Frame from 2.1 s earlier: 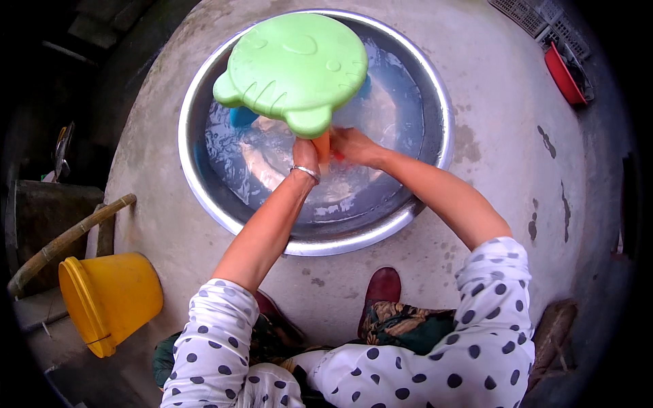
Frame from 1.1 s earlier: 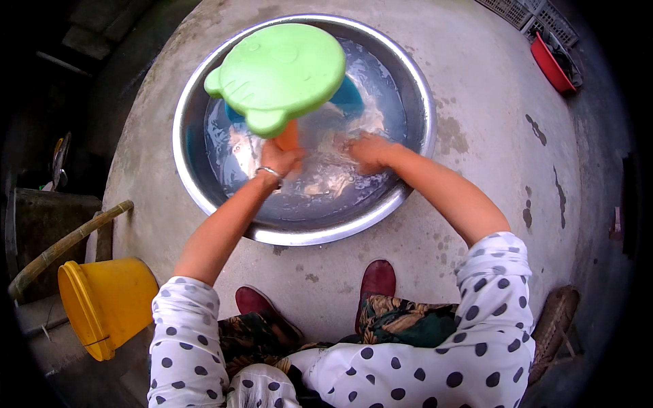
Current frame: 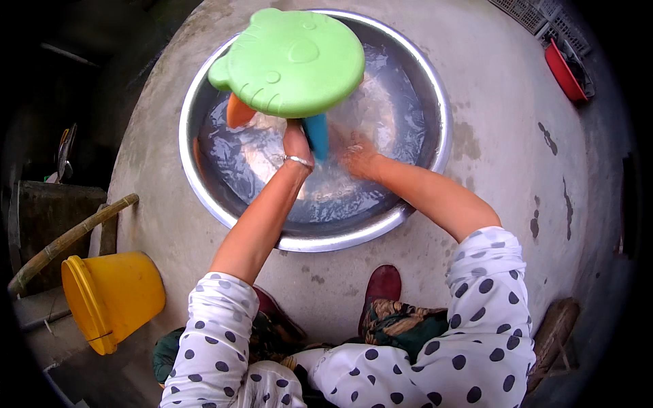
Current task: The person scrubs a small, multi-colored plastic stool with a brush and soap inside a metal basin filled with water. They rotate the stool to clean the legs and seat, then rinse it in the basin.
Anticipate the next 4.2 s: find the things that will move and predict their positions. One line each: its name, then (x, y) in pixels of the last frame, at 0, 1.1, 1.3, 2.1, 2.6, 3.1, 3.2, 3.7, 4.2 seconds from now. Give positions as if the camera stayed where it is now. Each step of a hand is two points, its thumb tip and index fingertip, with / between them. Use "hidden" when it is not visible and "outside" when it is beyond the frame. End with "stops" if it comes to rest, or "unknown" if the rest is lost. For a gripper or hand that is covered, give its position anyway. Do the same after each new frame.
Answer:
green plastic stool with orange and blue legs: (294, 73) (298, 75) (294, 77) (284, 77) (297, 71) (284, 74) (294, 72) (283, 83) (281, 81)
white scrub brush with red bristles: hidden (341, 153) (403, 139) (356, 140) (325, 141) (354, 161) (389, 158) (336, 161) (345, 98)
left hand: (288, 111)/(305, 109) (319, 143)/(300, 118) (281, 138)/(263, 121) (286, 115)/(302, 109) (294, 115)/(307, 107) (263, 133)/(246, 113) (261, 129)/(242, 123) (286, 117)/(308, 115) (305, 130)/(299, 114)
right hand: (341, 155)/(327, 133) (355, 158)/(353, 158) (403, 138)/(406, 136) (328, 161)/(323, 144) (320, 160)/(319, 133) (363, 165)/(372, 165) (377, 159)/(387, 162) (342, 167)/(330, 138) (363, 120)/(333, 118)

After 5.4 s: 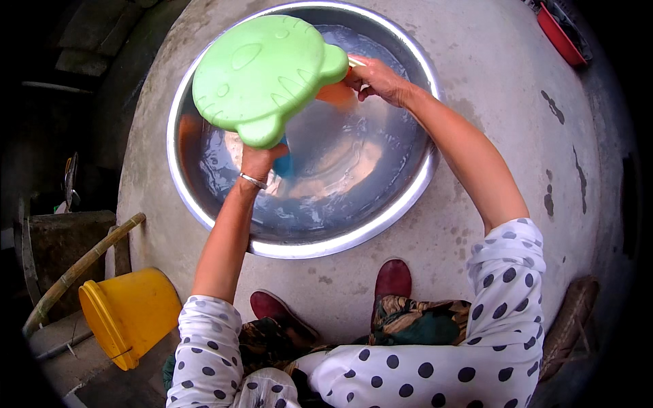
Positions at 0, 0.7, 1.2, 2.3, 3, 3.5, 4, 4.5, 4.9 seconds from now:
green plastic stool with orange and blue legs: (263, 84) (275, 79) (256, 73) (259, 78) (254, 80) (270, 76) (261, 77) (270, 68) (268, 84)
white scrub brush with red bristles: (352, 67) (330, 105) (319, 124) (375, 127) (322, 147) (319, 124) (316, 98) (371, 112) (344, 106)
left hand: (284, 148)/(279, 132) (324, 121)/(316, 107) (275, 107)/(269, 101) (245, 124)/(236, 116) (281, 127)/(288, 112) (292, 143)/(291, 129) (275, 147)/(279, 133) (263, 134)/(250, 129) (293, 110)/(309, 107)
right hand: (350, 73)/(338, 74) (333, 121)/(325, 95) (340, 146)/(327, 129) (383, 119)/(385, 124) (329, 161)/(325, 146) (350, 137)/(341, 123) (348, 108)/(330, 111) (376, 114)/(373, 111) (335, 93)/(335, 105)

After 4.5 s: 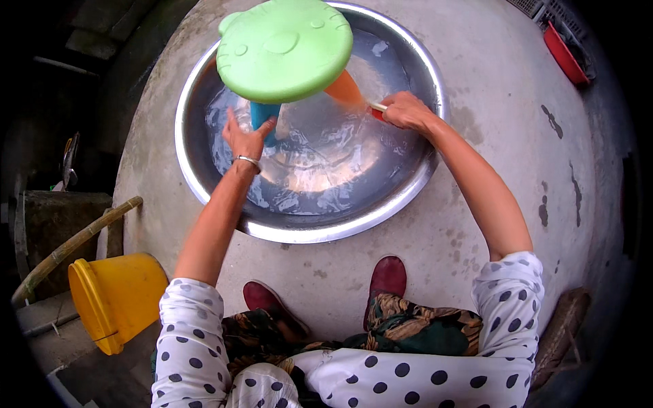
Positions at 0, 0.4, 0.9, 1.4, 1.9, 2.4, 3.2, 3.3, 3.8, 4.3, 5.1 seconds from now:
green plastic stool with orange and blue legs: (286, 61) (284, 75) (292, 66) (283, 79) (296, 79) (294, 83) (303, 77) (301, 78) (304, 81) (297, 83) (295, 74)
white scrub brush with red bristles: (380, 111) (355, 101) (347, 79) (335, 51) (284, 49) (286, 30) (192, 77) (194, 52) (204, 87) (234, 58) (372, 100)
left hand: (273, 124)/(259, 119) (305, 102)/(320, 101) (297, 94)/(317, 96) (289, 113)/(306, 120) (295, 116)/(310, 115) (294, 114)/(314, 116) (302, 120)/(309, 115) (297, 115)/(313, 116) (305, 123)/(310, 116) (294, 121)/(312, 126) (291, 114)/(304, 113)
right hand: (385, 113)/(381, 111) (348, 88)/(347, 100) (365, 131)/(350, 115) (357, 83)/(353, 42) (306, 78)/(294, 50) (311, 58)/(296, 32) (240, 97)/(223, 74) (238, 67)/(225, 49) (253, 111)/(229, 87) (270, 81)/(255, 55) (368, 103)/(372, 89)

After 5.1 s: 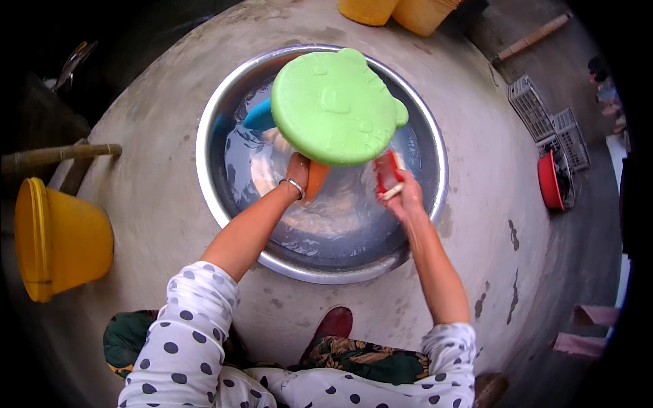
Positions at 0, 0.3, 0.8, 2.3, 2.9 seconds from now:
green plastic stool with orange and blue legs: (330, 116) (329, 114) (338, 123) (358, 120) (340, 146)
white scrub brush with red bristles: (389, 174) (326, 123) (354, 113) (406, 219) (406, 219)
left hand: (309, 149)/(318, 153) (314, 153)/(322, 155) (318, 155)/(328, 161) (336, 144)/(327, 143) (318, 167)/(326, 155)
right hand: (382, 175)/(387, 162) (326, 153)/(328, 117) (348, 139)/(354, 110) (469, 156)/(436, 135) (352, 167)/(365, 156)

